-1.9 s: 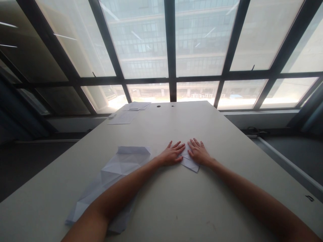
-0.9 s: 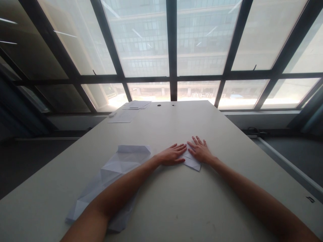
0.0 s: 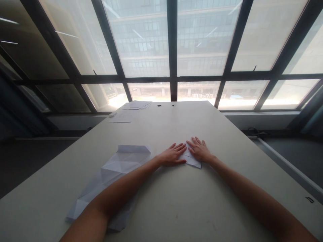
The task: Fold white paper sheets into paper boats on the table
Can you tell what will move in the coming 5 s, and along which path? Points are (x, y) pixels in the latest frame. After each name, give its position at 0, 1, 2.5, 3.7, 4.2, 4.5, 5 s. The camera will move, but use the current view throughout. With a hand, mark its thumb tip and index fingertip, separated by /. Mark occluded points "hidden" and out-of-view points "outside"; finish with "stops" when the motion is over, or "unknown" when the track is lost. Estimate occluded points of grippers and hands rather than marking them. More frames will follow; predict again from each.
small folded white paper boat: (189, 156) (184, 154) (183, 154) (181, 154) (181, 154) (181, 153) (184, 152)
left hand: (186, 162)/(188, 148) (182, 152)/(186, 149) (183, 153)/(184, 145) (179, 146)/(179, 139) (178, 151)/(183, 144) (179, 151)/(183, 148) (183, 163)/(184, 153)
right hand: (189, 148)/(188, 141) (186, 151)/(185, 150) (185, 154)/(181, 154) (185, 154)/(182, 154) (187, 154)/(181, 153) (189, 153)/(181, 152) (188, 152)/(185, 150)

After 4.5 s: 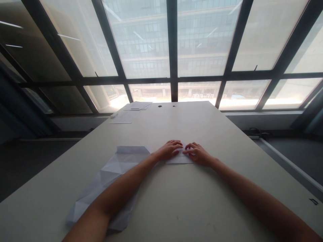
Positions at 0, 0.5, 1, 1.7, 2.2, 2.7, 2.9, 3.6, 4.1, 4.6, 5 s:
small folded white paper boat: (182, 154) (184, 152) (185, 150) (185, 149) stops
left hand: (179, 152)/(184, 149) (183, 164)/(184, 154) (184, 158)/(186, 151) (183, 150)/(185, 148) (178, 147)/(184, 145) (179, 150)/(187, 148) (183, 155)/(188, 145) (185, 157)/(186, 143) stops
right hand: (189, 154)/(182, 153) (189, 152)/(185, 151) (187, 152)/(185, 148) (189, 153)/(186, 150) (192, 148)/(189, 145) (191, 149)/(186, 149) (188, 152)/(182, 148) (185, 153)/(183, 143) (185, 153)/(185, 143) (187, 151)/(188, 143) (187, 151)/(188, 143)

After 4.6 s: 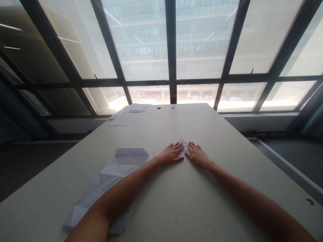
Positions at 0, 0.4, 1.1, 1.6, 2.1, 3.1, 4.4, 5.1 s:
right hand: (186, 153)/(187, 145) (186, 153)/(187, 145) (186, 152)/(190, 145) (187, 151)/(191, 143) (184, 154)/(182, 147) (189, 155)/(182, 151) (188, 153)/(186, 147) (193, 147)/(186, 143)

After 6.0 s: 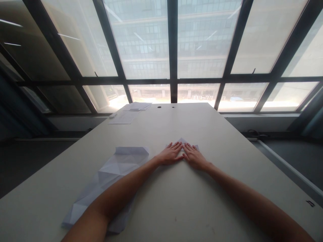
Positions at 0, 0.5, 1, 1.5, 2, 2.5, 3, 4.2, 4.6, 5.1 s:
left hand: (184, 157)/(184, 145) (184, 157)/(184, 145) (184, 157)/(186, 145) (184, 156)/(181, 144) (176, 147)/(178, 142) (177, 149)/(179, 142) (177, 150)/(181, 141) (178, 147)/(179, 144) (177, 142)/(178, 141) (179, 146)/(178, 142)
right hand: (183, 154)/(183, 145) (185, 152)/(190, 144) (184, 154)/(183, 144) (184, 153)/(186, 145) (187, 150)/(186, 146) (190, 149)/(190, 143) (190, 150)/(194, 147) (191, 146)/(191, 140) (192, 145)/(191, 142) (193, 145)/(192, 142)

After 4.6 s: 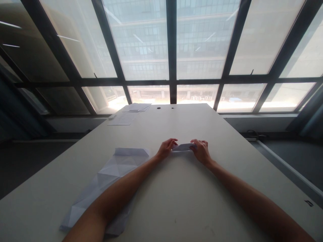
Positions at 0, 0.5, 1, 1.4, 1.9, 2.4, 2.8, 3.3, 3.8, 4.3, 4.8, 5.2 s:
left hand: (176, 143)/(178, 141) (179, 147)/(177, 142) (175, 142)/(175, 141) (177, 147)/(177, 146) (179, 147)/(179, 148) (179, 149)/(181, 144) (179, 149)/(180, 146) (179, 151)/(180, 151) (178, 151)/(178, 149) (179, 155)/(179, 150) (177, 147)/(177, 146) (179, 146)/(179, 149)

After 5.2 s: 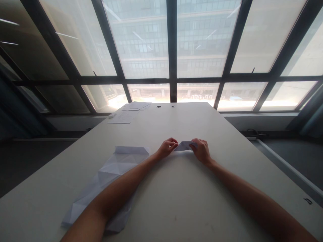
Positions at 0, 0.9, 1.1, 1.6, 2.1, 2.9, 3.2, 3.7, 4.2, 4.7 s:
small folded white paper boat: (185, 145) (186, 144) (185, 142) (183, 142) (184, 141) (183, 141) (184, 141) (182, 139) (183, 138) (183, 136)
left hand: (179, 145)/(179, 147) (175, 145)/(176, 146) (174, 144)/(175, 146) (173, 143)/(175, 142) (173, 144)/(173, 141) (173, 143)/(173, 142) (173, 143)/(173, 141) (172, 142)/(172, 140) (174, 142)/(173, 139) (174, 140)/(172, 137)
right hand: (191, 144)/(191, 143) (203, 134)/(197, 138) (198, 138)/(196, 139) (195, 144)/(196, 144) (195, 144)/(197, 145) (195, 145)/(194, 145) (194, 147)/(195, 144) (198, 148)/(191, 144) (197, 139)/(197, 137) (198, 138)/(197, 137)

